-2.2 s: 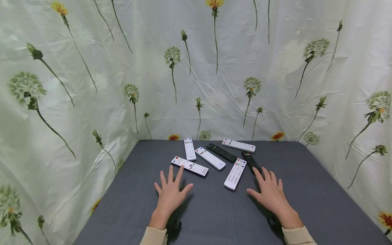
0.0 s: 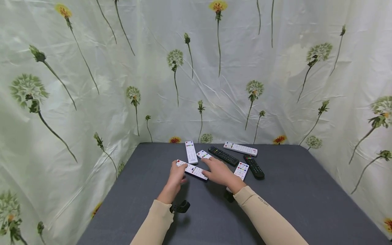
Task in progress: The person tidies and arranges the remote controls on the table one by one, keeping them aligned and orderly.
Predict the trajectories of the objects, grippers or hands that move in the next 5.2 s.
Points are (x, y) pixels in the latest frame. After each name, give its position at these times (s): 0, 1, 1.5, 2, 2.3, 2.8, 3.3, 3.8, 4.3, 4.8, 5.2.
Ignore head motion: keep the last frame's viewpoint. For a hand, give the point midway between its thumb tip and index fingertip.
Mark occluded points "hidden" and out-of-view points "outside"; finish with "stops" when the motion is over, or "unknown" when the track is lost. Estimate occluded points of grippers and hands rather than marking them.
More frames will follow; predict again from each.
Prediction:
white remote with red buttons: (192, 170) (189, 169) (187, 168) (182, 167) (177, 167) (167, 173) (167, 176) (165, 178) (166, 177) (165, 178) (165, 175)
left hand: (178, 163) (190, 175) (184, 174) (177, 173) (170, 174) (159, 181) (157, 184) (156, 185) (155, 185) (156, 184) (155, 179)
right hand: (199, 167) (197, 175) (193, 174) (186, 175) (178, 176) (168, 182) (166, 186) (166, 186) (166, 186) (167, 185) (181, 173)

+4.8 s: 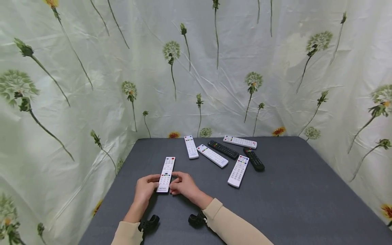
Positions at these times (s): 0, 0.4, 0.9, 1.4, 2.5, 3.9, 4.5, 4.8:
white remote with colored buttons: (191, 147) (191, 147) (191, 147) (191, 147) (191, 148) (186, 158) (182, 171) (181, 175)
left hand: (157, 181) (155, 176) (178, 157) (185, 154) (186, 157) (178, 170) (173, 183) (173, 185)
right hand: (168, 181) (182, 169) (195, 157) (194, 156) (194, 155) (188, 166) (183, 178) (182, 182)

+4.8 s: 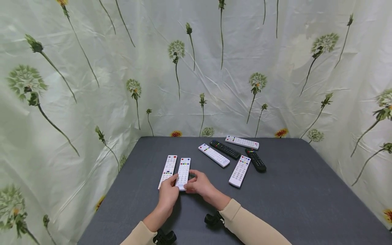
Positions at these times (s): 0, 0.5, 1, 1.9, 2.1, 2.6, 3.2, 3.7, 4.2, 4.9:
left hand: (175, 183) (174, 183) (174, 183) (175, 173) (179, 168) (197, 160) (211, 161) (214, 164) (213, 166) (208, 163)
right hand: (184, 180) (183, 182) (184, 181) (188, 174) (193, 166) (214, 153) (225, 155) (222, 159) (218, 161) (214, 160)

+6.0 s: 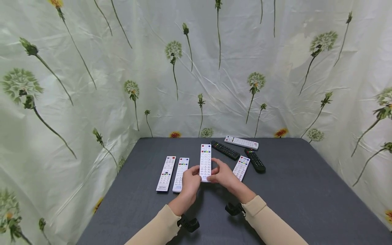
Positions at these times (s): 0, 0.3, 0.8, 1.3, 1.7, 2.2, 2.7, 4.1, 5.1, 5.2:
white remote with colored buttons: (206, 163) (202, 168) (199, 172) (198, 174) (197, 175) (207, 168) stops
left hand: (198, 174) (194, 178) (193, 182) (191, 184) (191, 184) (191, 179) (200, 163) (223, 154) stops
right hand: (207, 170) (204, 175) (202, 179) (201, 182) (201, 183) (203, 179) (213, 160) (230, 151) (227, 149) (227, 149)

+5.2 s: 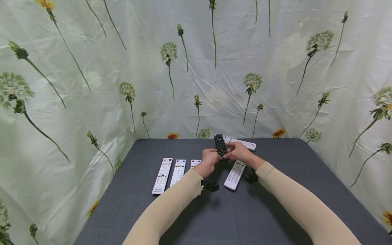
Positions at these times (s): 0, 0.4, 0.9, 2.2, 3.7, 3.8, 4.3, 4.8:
black remote: (220, 146) (217, 151) (213, 161) (211, 177) stops
left hand: (218, 155) (213, 161) (209, 172) (207, 183) (226, 172) (228, 172) (228, 176) (232, 180)
right hand: (224, 151) (219, 155) (215, 166) (212, 185) (238, 175) (239, 176) (239, 181) (240, 181)

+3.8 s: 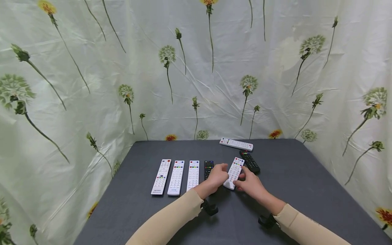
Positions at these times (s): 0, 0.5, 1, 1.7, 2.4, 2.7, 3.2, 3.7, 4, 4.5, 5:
white remote with colored buttons: (234, 174) (234, 174) (237, 174) (232, 172) (226, 175) stops
left hand: (226, 172) (227, 176) (230, 179) (227, 179) (221, 185) (223, 186) (225, 185) (224, 184) (223, 183) (227, 172) (239, 160)
right hand: (237, 176) (237, 180) (237, 181) (236, 178) (230, 184) (230, 185) (229, 185) (229, 185) (229, 185) (234, 175) (245, 161)

